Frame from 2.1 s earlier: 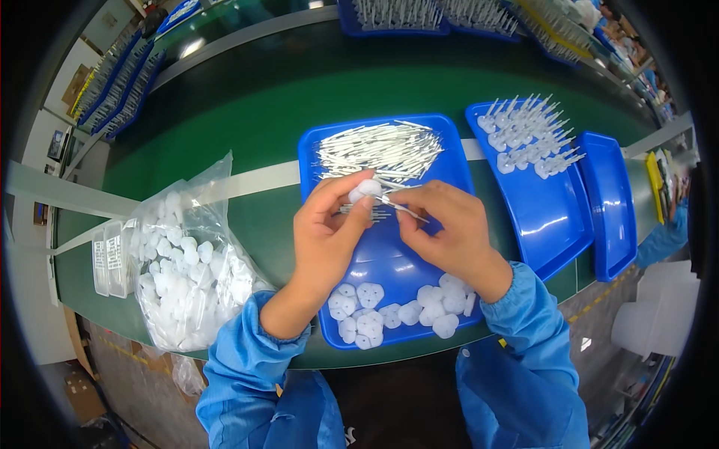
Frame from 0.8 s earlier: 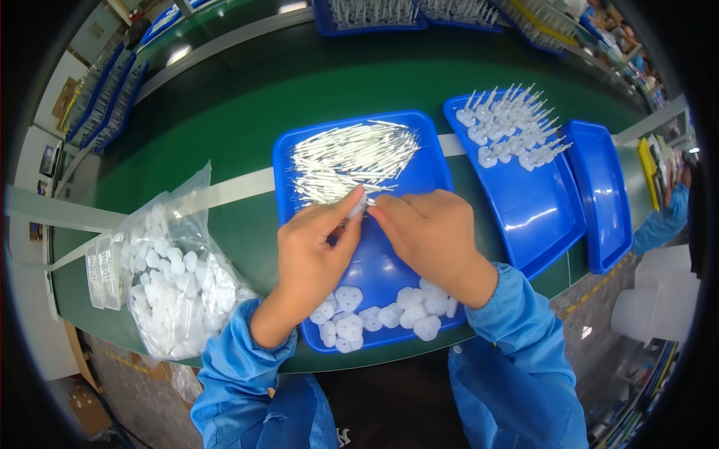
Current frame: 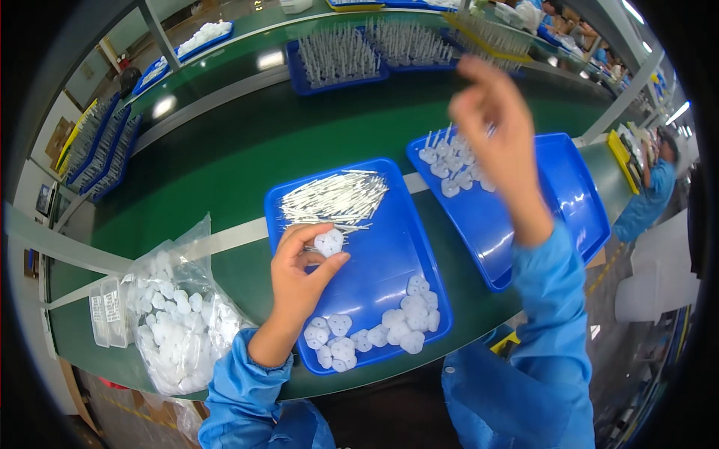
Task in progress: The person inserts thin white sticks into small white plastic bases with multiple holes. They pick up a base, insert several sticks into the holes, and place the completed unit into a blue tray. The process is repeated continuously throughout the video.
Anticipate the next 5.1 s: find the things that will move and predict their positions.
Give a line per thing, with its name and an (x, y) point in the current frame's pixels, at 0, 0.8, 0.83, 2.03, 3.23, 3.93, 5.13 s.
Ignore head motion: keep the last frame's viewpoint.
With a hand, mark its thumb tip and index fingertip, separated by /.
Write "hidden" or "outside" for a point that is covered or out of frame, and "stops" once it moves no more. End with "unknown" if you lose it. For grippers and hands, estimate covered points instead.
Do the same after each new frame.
white plastic base with holes: (328, 242) (350, 253) (350, 253) (299, 240) (316, 235) (330, 241) (341, 250)
thin white stick: hidden hidden hidden (312, 271) (339, 262) (352, 266) hidden
left hand: (345, 258)/(332, 224) (353, 268)/(345, 239) (354, 268)/(346, 240) (290, 236)/(286, 232) (318, 245)/(315, 220) (328, 255)/(329, 226) (350, 267)/(338, 233)
right hand: (456, 105)/(459, 77) (350, 262)/(348, 237) (350, 262)/(348, 237) (336, 264)/(334, 260) (359, 254)/(346, 238) (351, 253)/(354, 249) (365, 257)/(359, 237)

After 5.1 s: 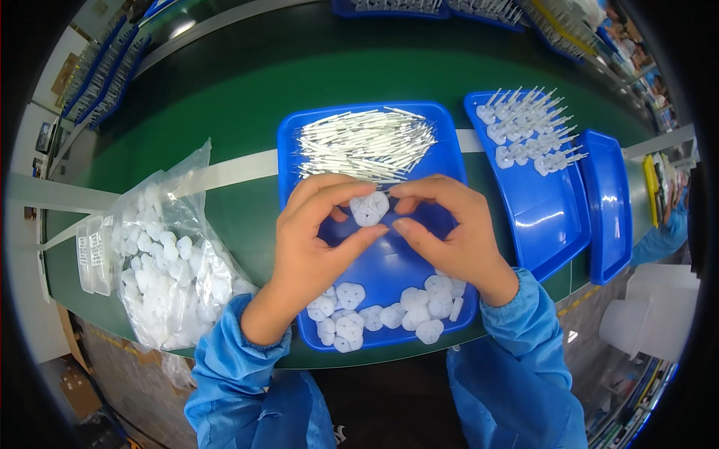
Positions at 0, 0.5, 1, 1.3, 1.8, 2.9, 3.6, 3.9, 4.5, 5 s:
white plastic base with holes: (368, 208) (378, 218) (337, 194) (344, 189) (346, 194) (348, 194) (367, 208) stops
thin white stick: hidden hidden (344, 239) (353, 226) (348, 239) (366, 233) (381, 240) (382, 239) hidden hidden
thin white stick: hidden hidden (356, 234) (375, 214) (371, 233) (373, 229) (387, 239) (389, 237) hidden hidden
thin white stick: hidden hidden hidden (400, 186) (393, 212) (391, 214) (382, 204) (379, 202) hidden hidden
left hand: (375, 229)/(370, 186) (375, 235)/(384, 197) (326, 192)/(337, 170) (337, 203)/(348, 162) (347, 215)/(348, 170) (338, 211)/(345, 176) (347, 224)/(362, 189) (351, 224)/(359, 187) (372, 229)/(364, 184) (369, 234)/(374, 179)
right hand: (397, 221)/(395, 196) (390, 218)/(393, 202) (401, 219)/(398, 212) (395, 200)/(397, 186) (391, 219)/(386, 207) (382, 219)/(379, 204) (381, 211)/(387, 209) (379, 211)/(384, 207) (391, 218)/(394, 200) (401, 225)/(380, 208)

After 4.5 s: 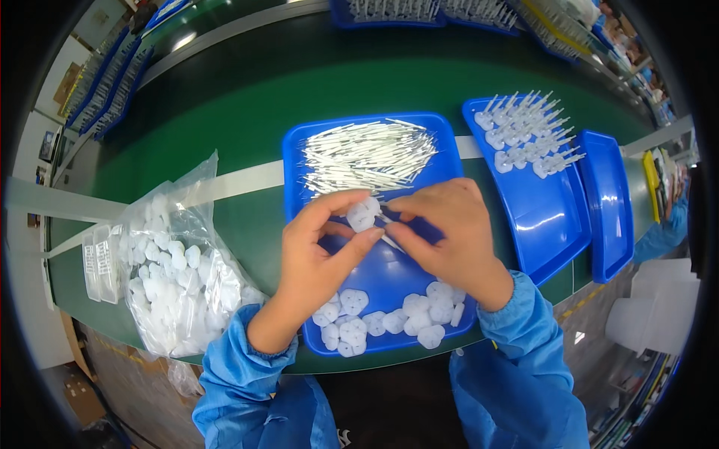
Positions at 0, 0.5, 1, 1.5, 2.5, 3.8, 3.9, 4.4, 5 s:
white plastic base with holes: (363, 213) (366, 218) (373, 223) (396, 244) (531, 194) (580, 170) (580, 170) (580, 170) hidden
left hand: (376, 236)/(367, 193) (373, 241)/(377, 188) (375, 248)/(387, 190) (367, 261)/(388, 206) (347, 259)/(352, 251) (468, 158)/(475, 136) (470, 157)/(475, 135) (466, 160)/(473, 138) (464, 151)/(477, 130)
right hand: (395, 225)/(397, 208) (404, 232)/(384, 215) (422, 251)/(401, 233) (417, 255)/(410, 244) (523, 210)/(527, 205) (553, 190)/(556, 184) (553, 187)/(555, 183) (521, 205)/(525, 195) (515, 203)/(520, 190)

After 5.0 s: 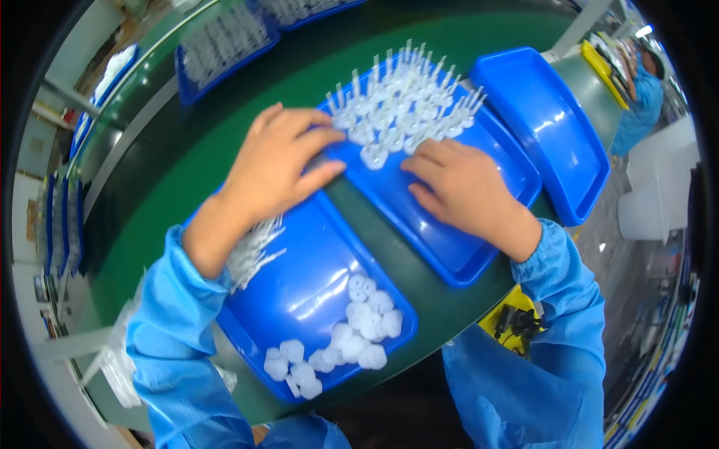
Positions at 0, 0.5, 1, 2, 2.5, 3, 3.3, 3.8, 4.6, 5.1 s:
white plastic base with holes: (291, 350) (291, 350) (230, 287) (221, 276) (234, 277) (244, 285) (246, 287) (247, 293) (250, 297) (213, 286)
thin white stick: hidden hidden (263, 246) (274, 276) (278, 272) (263, 271) (264, 272) hidden hidden (245, 301)
left hand: (329, 167)/(335, 137) (292, 357)/(285, 333) (244, 293)/(236, 281) (240, 282)/(225, 257) (250, 283)/(237, 258) (257, 289)/(245, 262) (264, 292)/(248, 263) (271, 297)/(244, 270) (272, 300)/(249, 277) (213, 297)/(206, 270)
right hand: (420, 190)/(417, 174) (288, 252)/(278, 251) (270, 260)/(264, 248) (272, 282)/(263, 272) (269, 279)/(270, 268) (272, 274)/(271, 270) (272, 278)/(272, 273) (272, 289)/(255, 266) (273, 297)/(261, 272) (272, 281)/(267, 273)

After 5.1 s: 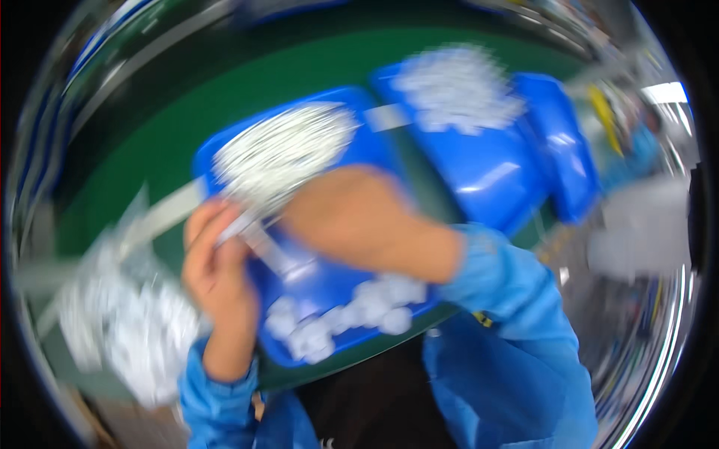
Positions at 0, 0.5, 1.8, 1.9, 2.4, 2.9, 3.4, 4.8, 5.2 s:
white plastic base with holes: (236, 224) hidden (269, 215) (274, 216) (286, 226) (288, 222) (292, 227) (270, 219) (273, 217)
thin white stick: (265, 249) hidden (298, 243) (300, 244) (314, 244) hidden hidden (286, 257) (295, 243)
thin white stick: hidden hidden (305, 220) (303, 220) (299, 218) hidden hidden (300, 256) (304, 243)
thin white stick: hidden hidden hidden hidden hidden hidden hidden (318, 226) (296, 217)
left hand: (228, 241)/(221, 210) (215, 216)/(208, 187) (274, 231)/(268, 197) (275, 232)/(269, 198) (286, 243)/(283, 208) (300, 244)/(276, 203) (303, 248)/(281, 205) (273, 243)/(262, 198) (269, 238)/(267, 200)
right hand: (298, 230)/(295, 219) (283, 210)/(283, 201) (310, 230)/(307, 219) (310, 227)/(308, 217) (306, 228)/(308, 220) (318, 222)/(304, 203) (331, 235)/(294, 215) (319, 230)/(308, 219) (313, 233)/(302, 218)

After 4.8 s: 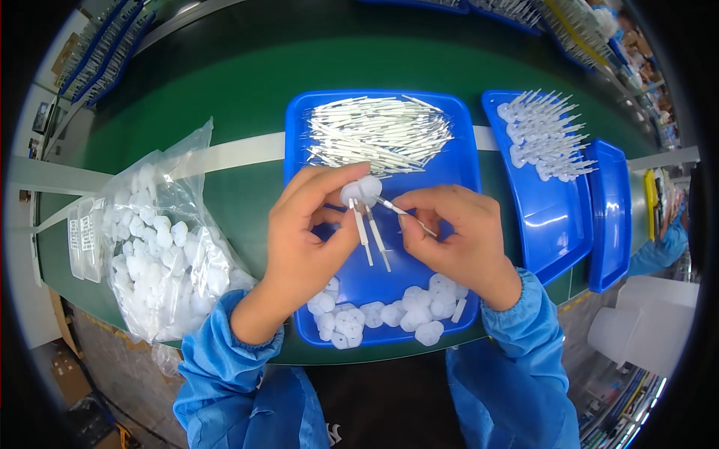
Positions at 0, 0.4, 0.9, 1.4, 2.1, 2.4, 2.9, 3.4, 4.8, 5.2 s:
white plastic base with holes: (361, 191) (364, 190) (370, 198) (374, 196) (371, 206) (374, 210) (387, 223) (404, 252) hidden hidden
thin white stick: (363, 233) (378, 224) (389, 236) (397, 231) hidden hidden hidden hidden hidden hidden
thin white stick: (377, 238) (386, 227) (394, 236) (400, 231) hidden hidden hidden hidden hidden hidden
thin white stick: (406, 216) (386, 199) (397, 204) (392, 197) hidden hidden hidden hidden hidden hidden
left hand: (351, 216)/(364, 168) (350, 208)/(368, 172) (358, 217)/(376, 182) (369, 221)/(377, 179) (385, 232)/(380, 177) (387, 235)/(386, 182) (383, 244)/(390, 188) (370, 257)/(391, 216) (342, 233)/(350, 219) (347, 230)/(355, 217)
right hand: (403, 220)/(401, 206) (395, 221)/(392, 202) (392, 207)/(400, 199) (391, 207)/(397, 200) (409, 217)/(383, 193) (420, 230)/(397, 214) (401, 227)/(400, 210) (429, 246)/(425, 227) (552, 202)/(554, 199) (560, 185)/(562, 179)

